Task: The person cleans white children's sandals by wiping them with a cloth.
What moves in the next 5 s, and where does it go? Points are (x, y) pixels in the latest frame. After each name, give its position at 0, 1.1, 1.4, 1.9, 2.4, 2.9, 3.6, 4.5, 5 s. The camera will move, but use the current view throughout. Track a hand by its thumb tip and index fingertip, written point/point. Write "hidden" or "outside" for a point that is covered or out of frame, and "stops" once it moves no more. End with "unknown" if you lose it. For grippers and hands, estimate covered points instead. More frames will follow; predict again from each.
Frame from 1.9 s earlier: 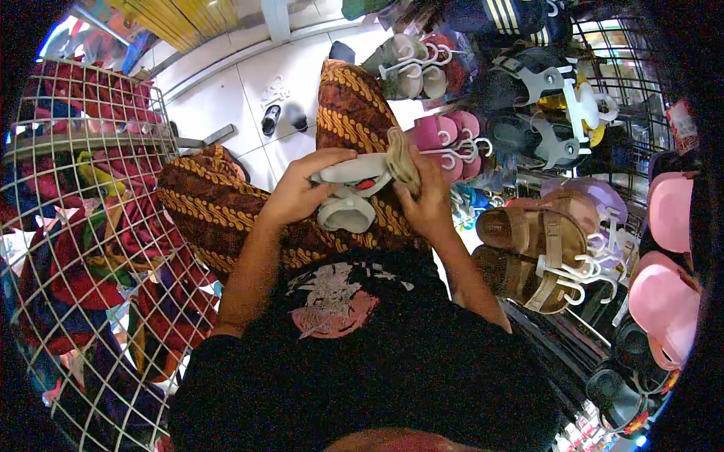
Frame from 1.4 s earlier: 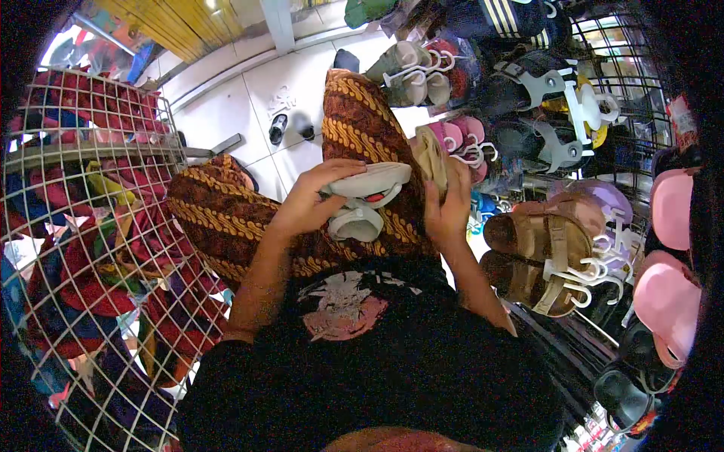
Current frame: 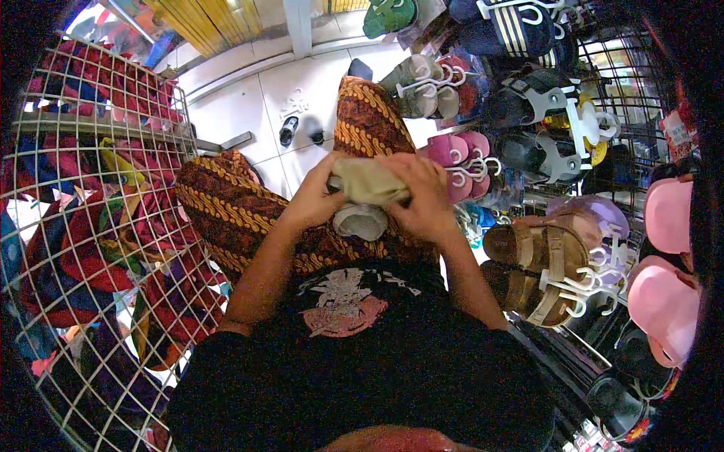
pair of white children's sandals: (360, 212) (362, 214) (361, 219) (374, 204) (354, 218) (376, 209) (327, 159) (243, 79) (249, 88)
beige cleaning cloth: (369, 181) (387, 179) (382, 192) (411, 160) (380, 203) (418, 172) (378, 82) (268, 69) (271, 77)
left hand: (357, 195)/(355, 166) (350, 193)/(353, 175) (354, 195)/(355, 179) (354, 192)/(358, 177) (352, 194)/(355, 178) (355, 194)/(359, 177) (295, 131)/(316, 128) (234, 67)/(255, 62) (231, 72)/(246, 81)
right hand: (384, 194)/(388, 159) (397, 193)/(403, 160) (396, 206)/(399, 168) (407, 184)/(419, 155) (397, 206)/(398, 172) (416, 190)/(426, 168) (379, 96)/(392, 86) (266, 70)/(277, 74) (269, 81)/(279, 85)

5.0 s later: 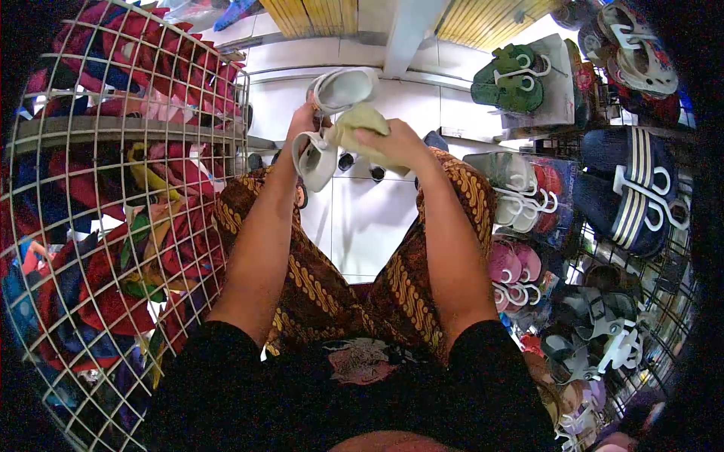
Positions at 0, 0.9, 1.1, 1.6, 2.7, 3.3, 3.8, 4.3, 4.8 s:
pair of white children's sandals: (327, 119) (324, 122) (339, 128) (355, 233) (387, 325) (397, 363) (420, 374) (433, 371) (432, 359)
beige cleaning cloth: (360, 129) (386, 118) (435, 123) (428, 191) (461, 278) (489, 347) (488, 379) (499, 374) (502, 363)
left hand: (311, 92)/(326, 108) (313, 97)/(321, 109) (335, 100)/(340, 110) (378, 192)/(384, 187) (423, 317)/(398, 302) (447, 369)/(421, 333) (460, 392)/(458, 353) (468, 388)/(472, 352) (467, 375)/(471, 337)
right hand: (357, 138)/(365, 139) (400, 94)/(376, 107) (465, 106)/(431, 104) (423, 214)/(436, 200) unknown

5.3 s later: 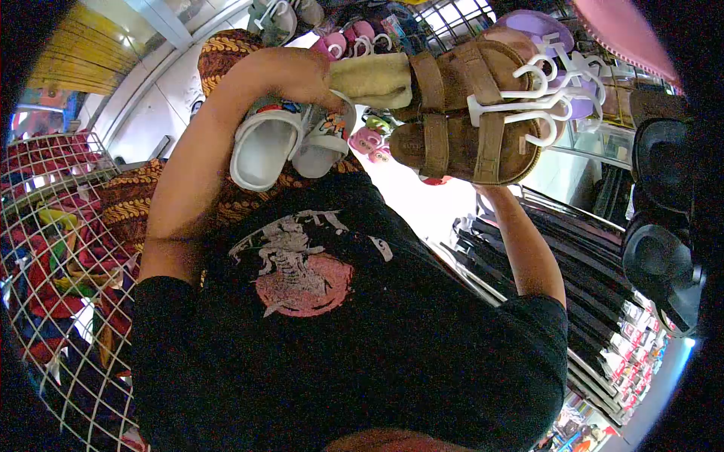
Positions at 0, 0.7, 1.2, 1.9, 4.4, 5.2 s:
pair of white children's sandals: (292, 139) (263, 126) (166, 117) (132, 124) (146, 94) (234, 141)
beige cleaning cloth: (370, 80) (335, 44) (183, 39) (133, 53) hidden (256, 106)
pair of red children's sandals: hidden (386, 164) (364, 140) (172, 102) hidden (198, 80)
left hand: (342, 114)/(317, 88) (309, 90)/(284, 69) (175, 73)/(171, 86) (137, 72)/(144, 78) (112, 90)/(124, 91) (200, 115)/(200, 110)

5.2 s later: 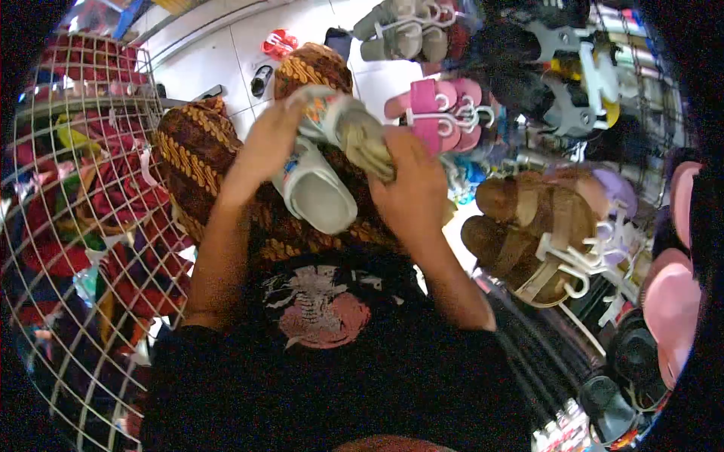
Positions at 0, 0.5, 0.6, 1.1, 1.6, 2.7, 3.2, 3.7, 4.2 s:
pair of white children's sandals: (319, 158) (335, 191) (328, 187) (323, 143) (332, 156) (229, 75) (212, 41) (212, 37) (224, 37)
beige cleaning cloth: (369, 148) (373, 171) (358, 172) (341, 198) (374, 221) (349, 68) (270, 8) (245, 12) (249, 14)
left hand: (295, 115)/(293, 103) (317, 140)/(313, 138) (304, 137)/(304, 131) (289, 128)/(295, 117) (297, 128)/(310, 127) (178, 55)/(182, 62) (178, 34)/(189, 45) (190, 23)/(190, 41) (200, 22)/(199, 41)
right hand: (375, 174)/(388, 146) (385, 194)/(384, 168) (376, 194)/(374, 164) (363, 212)/(356, 175) (396, 238)/(378, 200) (331, 85)/(353, 42) outside (238, 20)/(255, 9) (241, 26)/(254, 12)

